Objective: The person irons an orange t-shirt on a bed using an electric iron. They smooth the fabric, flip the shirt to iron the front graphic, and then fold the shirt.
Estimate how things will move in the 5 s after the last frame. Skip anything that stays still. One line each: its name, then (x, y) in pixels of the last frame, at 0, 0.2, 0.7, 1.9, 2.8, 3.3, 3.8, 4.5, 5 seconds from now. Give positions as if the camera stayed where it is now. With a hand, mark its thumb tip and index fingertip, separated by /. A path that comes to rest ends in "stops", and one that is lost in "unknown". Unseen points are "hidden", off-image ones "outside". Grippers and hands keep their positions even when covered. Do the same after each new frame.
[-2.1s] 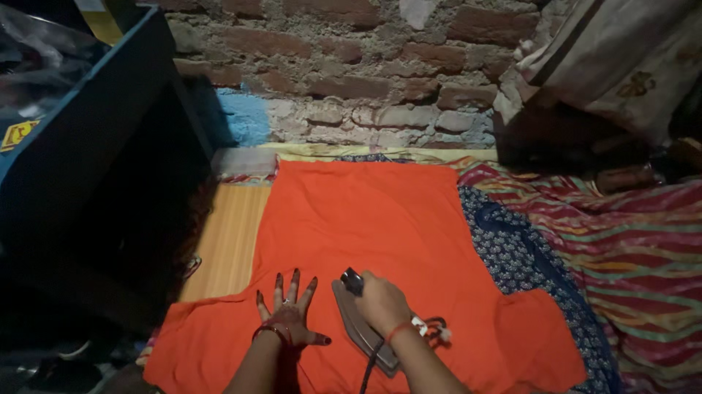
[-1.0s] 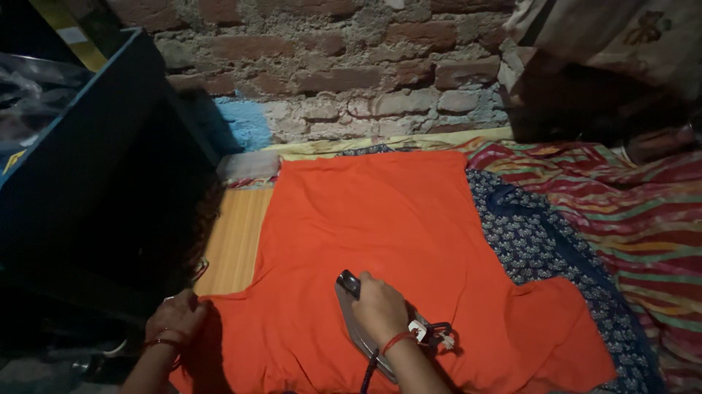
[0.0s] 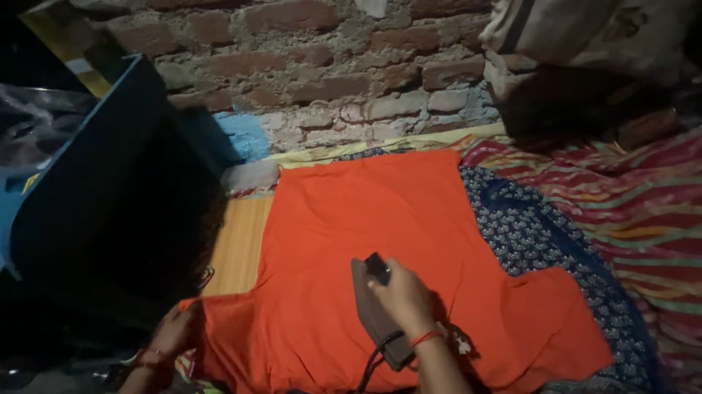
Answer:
orange t-shirt: (371, 250) (371, 262) (373, 264) (358, 235) (368, 218) (370, 216) (363, 228) stops
electric iron: (380, 309) (410, 288) (453, 275) (426, 271) (254, 224) (236, 231) (252, 246) (247, 247) (242, 247)
left hand: (198, 304)/(197, 309) (212, 263)/(218, 267) (203, 271)/(209, 255) (242, 287)/(242, 280) (345, 349)/(354, 327) (348, 346)/(353, 328) (316, 322)/(321, 310) (184, 328)/(173, 311) (281, 317)/(258, 294)
right hand: (369, 280)/(382, 267) (404, 261)/(423, 258) (455, 248)/(479, 237) (421, 249)/(439, 244) (241, 221)/(250, 216) (214, 228)/(225, 222) (227, 259)/(244, 261) (230, 291)/(242, 267) (254, 287)/(251, 257)

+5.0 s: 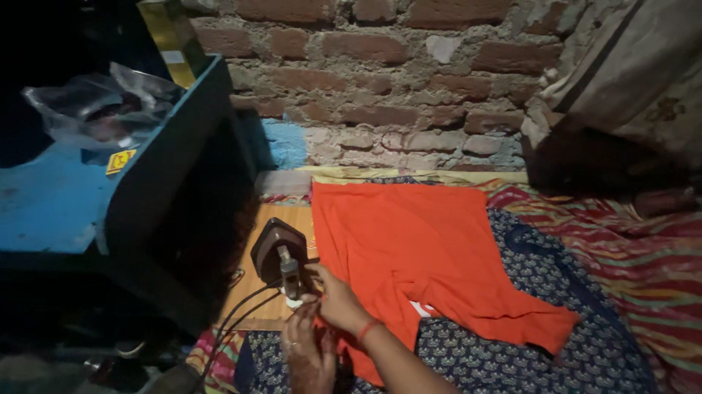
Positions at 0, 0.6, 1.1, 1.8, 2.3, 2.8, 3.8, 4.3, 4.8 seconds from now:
orange t-shirt: (408, 257) (408, 257) (414, 257) (412, 254) (416, 255) (419, 282) (466, 162) (518, 130) (557, 272)
left hand: (332, 330)/(312, 305) (377, 363)/(370, 321) (383, 361)/(372, 329) (325, 330)/(321, 318) (302, 328)/(300, 323) (309, 357)/(303, 337) (243, 120)/(268, 79) outside outside
right hand: (309, 297)/(305, 267) (418, 339)/(428, 308) (418, 337)/(427, 308) (435, 325)/(456, 304) (497, 316)/(504, 312) (521, 339)/(523, 328) outside outside unknown

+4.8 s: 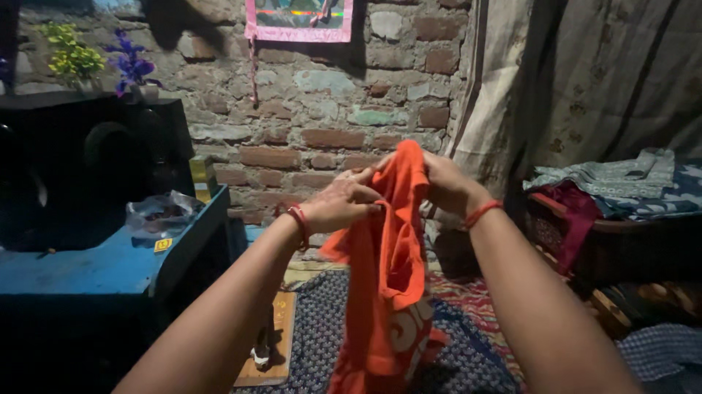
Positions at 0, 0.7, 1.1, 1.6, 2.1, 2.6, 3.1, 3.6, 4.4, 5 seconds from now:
orange t-shirt: (386, 274) (356, 276) (388, 245) (369, 251) (371, 291) (372, 225) (362, 310) (359, 337) stops
electric iron: (264, 341) (264, 341) (264, 341) (264, 341) (264, 341) (264, 341) (264, 341) (264, 341) (264, 341) (259, 314)
left hand: (376, 208)/(385, 205) (374, 174)/(376, 172) (273, 162)/(249, 123) (277, 192)/(283, 190) (284, 230)/(275, 227) (282, 191)/(284, 179) (280, 329)/(289, 313) (279, 384)/(289, 378) (293, 386)/(291, 379) (272, 327)/(258, 321)
right hand: (409, 160)/(391, 163) (389, 203)/(390, 197) (520, 157)/(525, 154) (541, 158)/(545, 155) (489, 205)/(490, 205) (487, 180)/(487, 178) (462, 301)/(458, 302) (444, 355)/(445, 344) (441, 382)/(453, 362) outside

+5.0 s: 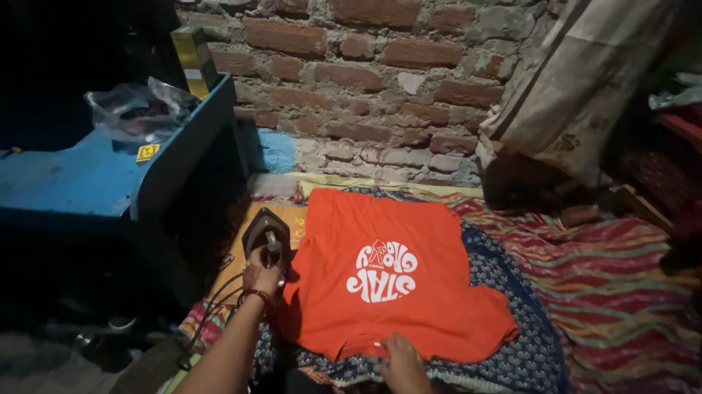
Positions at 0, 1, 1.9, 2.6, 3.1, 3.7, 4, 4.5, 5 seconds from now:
electric iron: (267, 239) (287, 278) (334, 314) (330, 309) (329, 308) (332, 318) (325, 323) (326, 324) (311, 291)
left hand: (281, 259)/(265, 249) (284, 245)/(285, 243) (326, 283)/(330, 281) (280, 295)/(286, 288) (291, 275)/(289, 272) (272, 290)/(274, 269) (263, 306)/(255, 299) (293, 340)/(290, 290) (293, 336)/(282, 292)
right hand: (383, 364)/(385, 340) (390, 361)/(394, 348) (379, 368)/(391, 359) (323, 283)/(327, 284) (324, 297)/(328, 290) (323, 302)/(330, 294) (315, 318)/(318, 303) (317, 314)/(321, 303) (308, 276)/(310, 267)

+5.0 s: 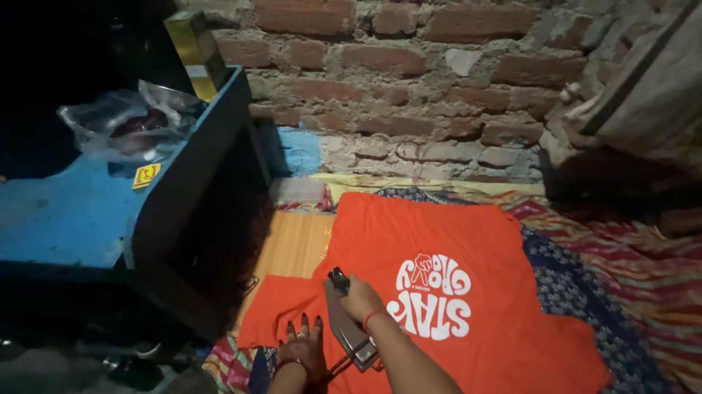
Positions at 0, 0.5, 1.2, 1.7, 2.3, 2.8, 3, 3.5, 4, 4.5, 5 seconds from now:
electric iron: (350, 317) (347, 324) (367, 346) (373, 332) (373, 337) (377, 341) (380, 337) (402, 341) (436, 368) (451, 360) (486, 326)
left hand: (332, 373)/(317, 317) (284, 331)/(271, 296) (316, 343)/(301, 294) (320, 347)/(306, 298) (318, 350)/(303, 299) (320, 348)/(304, 299) (322, 347)/(306, 299) (323, 351)/(307, 301) (382, 376)/(373, 315) outside/(379, 331) outside/(379, 327)
right hand: (345, 299)/(347, 286) (344, 308)/(341, 295) (356, 333)/(364, 320) (359, 316)/(369, 311) (354, 312)/(366, 308) (363, 312)/(377, 308) (363, 305)/(377, 307) (397, 323)/(399, 317) (420, 338)/(430, 341) (446, 336)/(456, 328) (483, 290)/(490, 299)

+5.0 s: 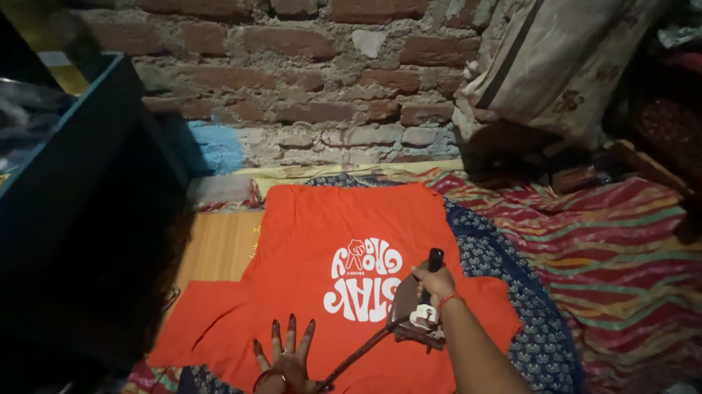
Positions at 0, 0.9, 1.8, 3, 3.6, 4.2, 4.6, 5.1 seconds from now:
electric iron: (420, 301) (425, 309) (429, 307) (429, 307) (430, 316) (474, 302) (476, 335) (486, 309)
right hand: (412, 267)/(419, 275) (433, 264)/(437, 279) (512, 303)/(534, 312) (502, 288)/(527, 275) (437, 277)/(438, 281) (484, 267)/(483, 271) (487, 294)/(487, 300) (496, 272)/(495, 277)

